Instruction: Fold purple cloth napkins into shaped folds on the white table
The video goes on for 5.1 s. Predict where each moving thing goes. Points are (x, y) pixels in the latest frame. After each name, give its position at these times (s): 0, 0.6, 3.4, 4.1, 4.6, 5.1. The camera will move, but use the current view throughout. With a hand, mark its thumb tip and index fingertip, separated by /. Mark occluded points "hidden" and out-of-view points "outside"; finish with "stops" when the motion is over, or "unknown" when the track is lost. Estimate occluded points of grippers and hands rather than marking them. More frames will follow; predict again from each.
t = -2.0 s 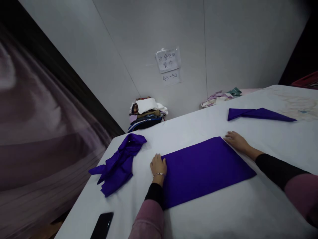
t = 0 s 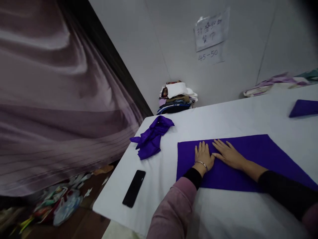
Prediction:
left hand: (216, 154)/(209, 144) (187, 145)/(179, 140) (184, 171)/(175, 162) (205, 166)/(196, 155) (207, 153)/(202, 145) (205, 149)/(200, 142)
right hand: (214, 154)/(212, 144) (248, 144)/(249, 136) unknown

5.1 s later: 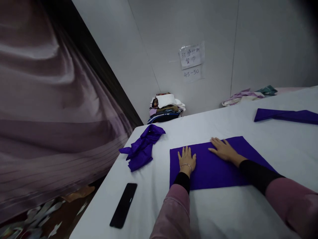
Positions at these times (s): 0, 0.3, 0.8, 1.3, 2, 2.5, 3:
left hand: (195, 154)/(190, 148) (194, 154)/(190, 148) (196, 165)/(188, 156) (190, 174)/(181, 163) (175, 179)/(167, 171) (200, 168)/(194, 159) (179, 170)/(172, 163)
right hand: (209, 149)/(210, 141) (235, 139)/(238, 134) (214, 167)/(211, 154) (239, 166)/(238, 152) (254, 170)/(248, 162) (203, 166)/(205, 154) (254, 160)/(254, 149)

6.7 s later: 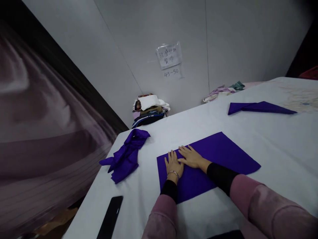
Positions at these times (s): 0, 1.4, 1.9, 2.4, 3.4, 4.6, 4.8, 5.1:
left hand: (182, 160)/(175, 152) (184, 158)/(175, 151) (202, 178)/(188, 163) (161, 183)/(151, 176) (185, 159)/(177, 151) (171, 160)/(165, 154) (165, 161)/(159, 155) (164, 160)/(158, 155)
right hand: (179, 160)/(178, 150) (239, 156)/(235, 145) (248, 162)/(238, 155) unknown

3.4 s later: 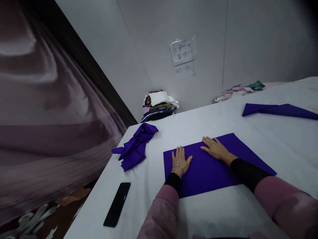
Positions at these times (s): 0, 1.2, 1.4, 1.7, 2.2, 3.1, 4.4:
purple cloth napkin: (212, 165) (212, 165) (212, 165) (212, 166) (212, 168) (231, 155) (228, 158)
left hand: (191, 156)/(183, 148) (177, 155)/(172, 149) (171, 156)/(166, 150) (170, 155)/(164, 149) (172, 160)/(169, 162) (234, 139)/(228, 137) (209, 150)/(204, 143)
right hand: (201, 148)/(201, 140) (219, 147)/(219, 138) (232, 143)/(234, 136) (222, 155)/(221, 144) (216, 167)/(213, 155) (248, 141)/(228, 148) (243, 162)/(237, 151)

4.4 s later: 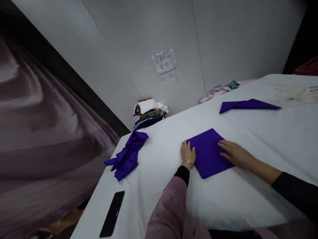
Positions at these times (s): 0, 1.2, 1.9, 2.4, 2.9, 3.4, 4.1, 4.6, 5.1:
purple cloth napkin: (209, 153) (196, 161) stops
left hand: (194, 148)/(190, 142) (177, 177)/(176, 176) (191, 172)/(185, 162) (191, 174)/(186, 163) (191, 172)/(185, 162) (212, 172)/(204, 158) (182, 174)/(175, 164) (194, 182)/(186, 168) (195, 183)/(187, 170)
right hand: (221, 154)/(217, 145) (196, 180)/(189, 168) (207, 177)/(204, 160) (189, 192)/(184, 170) (215, 189)/(208, 169) (216, 190)/(210, 170) (216, 186)/(209, 169) (176, 168)/(172, 159) (172, 158)/(171, 150)

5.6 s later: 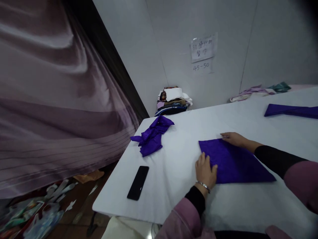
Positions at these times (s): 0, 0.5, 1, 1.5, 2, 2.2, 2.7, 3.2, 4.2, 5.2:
purple cloth napkin: (231, 161) (232, 161) (226, 134) (223, 154) stops
left hand: (216, 166)/(209, 156) (205, 147)/(200, 143) (204, 127)/(203, 126) (198, 170)/(208, 168) (205, 171)/(203, 173) (206, 171)/(203, 173) (201, 172)/(200, 173) (220, 171)/(207, 157) (219, 172)/(207, 157) (200, 143)/(202, 141)
right hand: (222, 138)/(219, 135) (229, 141)/(227, 140) (237, 121)/(233, 120) (249, 170)/(241, 172) (256, 172)/(248, 169) (256, 174)/(248, 171) (255, 175)/(247, 171) (224, 168)/(218, 156) (211, 146)/(210, 137) (196, 158)/(193, 148)

